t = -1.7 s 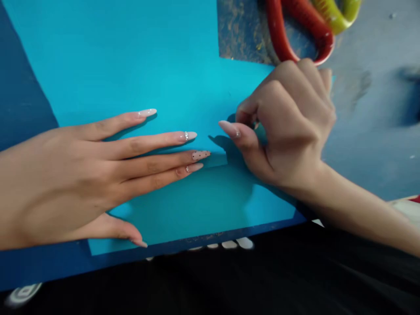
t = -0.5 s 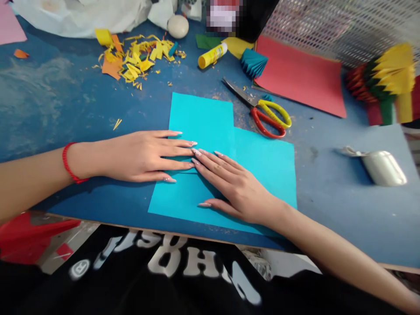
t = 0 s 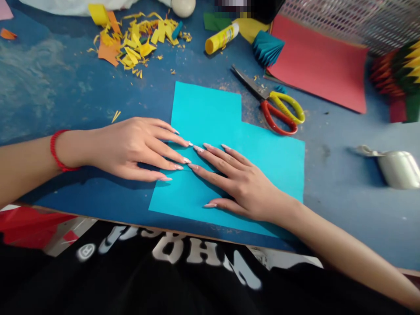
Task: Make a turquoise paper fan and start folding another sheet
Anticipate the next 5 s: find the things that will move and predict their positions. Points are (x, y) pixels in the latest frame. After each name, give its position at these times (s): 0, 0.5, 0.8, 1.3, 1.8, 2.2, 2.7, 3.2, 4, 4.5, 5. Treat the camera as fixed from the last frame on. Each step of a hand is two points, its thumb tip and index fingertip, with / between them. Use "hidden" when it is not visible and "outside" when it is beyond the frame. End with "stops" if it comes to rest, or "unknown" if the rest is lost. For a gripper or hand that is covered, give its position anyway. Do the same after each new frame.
small turquoise paper sheet: (206, 128) (202, 135) (203, 135) (212, 139) (210, 140) (206, 138) (207, 138) (208, 137) (205, 137) (206, 136) (211, 131)
left hand: (165, 174)/(182, 182) (169, 172)/(172, 173) (183, 169)/(174, 161) (174, 170)/(171, 173) (185, 172)/(167, 172) (182, 173)/(160, 172) (185, 169)/(158, 169) (185, 167)/(157, 165) (180, 177)/(162, 161) (185, 178)/(196, 134) (192, 167)/(201, 132)
right hand: (205, 207)/(191, 167) (209, 202)/(191, 173) (215, 177)/(208, 164) (216, 177)/(217, 181) (208, 172)/(208, 178) (188, 171)/(197, 172) (191, 168)/(197, 169) (194, 167)/(194, 168) (185, 179)/(194, 161) (181, 184)/(184, 129) (185, 170)/(192, 123)

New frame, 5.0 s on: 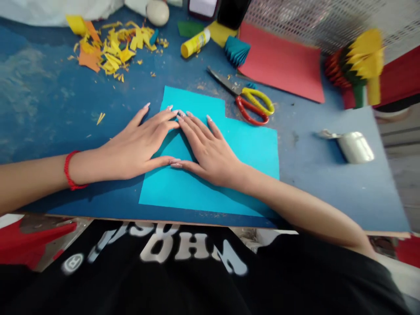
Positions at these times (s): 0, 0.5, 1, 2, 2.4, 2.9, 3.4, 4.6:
small turquoise paper sheet: (190, 125) (187, 128) (194, 128) (192, 133) (190, 132) (189, 136) (183, 110) (169, 192)
left hand: (177, 159)/(184, 127) (171, 164)/(186, 129) (188, 187)/(207, 159) (147, 206)/(166, 164) (137, 210)/(147, 162) (143, 206)/(160, 159) (175, 151)/(155, 154) (180, 154)/(172, 146)
right hand: (171, 163)/(175, 120) (181, 176)/(183, 124) (204, 166)/(204, 133) (214, 183)/(205, 149) (212, 206)/(207, 165) (226, 179)/(224, 164) (198, 145)/(213, 158) (184, 149)/(185, 137)

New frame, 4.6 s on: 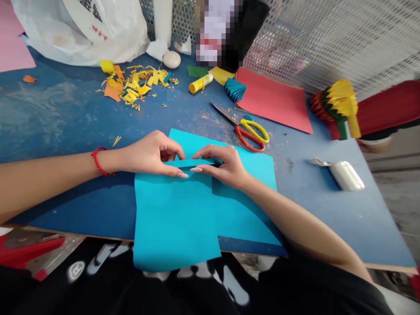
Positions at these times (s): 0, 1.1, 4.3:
small turquoise paper sheet: (176, 214) (186, 213) (196, 151)
left hand: (186, 177)/(179, 168) (188, 171)/(170, 168) (183, 226)/(200, 193)
right hand: (191, 173)/(191, 161) (196, 155)/(209, 167) (211, 179)/(216, 185)

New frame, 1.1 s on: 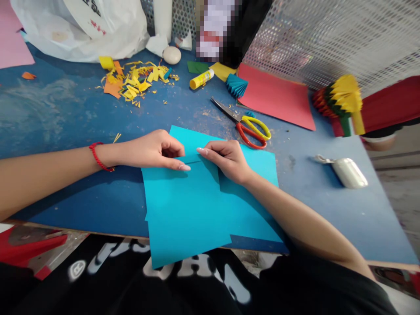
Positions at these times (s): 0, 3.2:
small turquoise paper sheet: (187, 210) (197, 147)
left hand: (189, 168)/(171, 165) (185, 223)/(201, 190)
right hand: (197, 151)/(210, 164) (212, 176)/(217, 182)

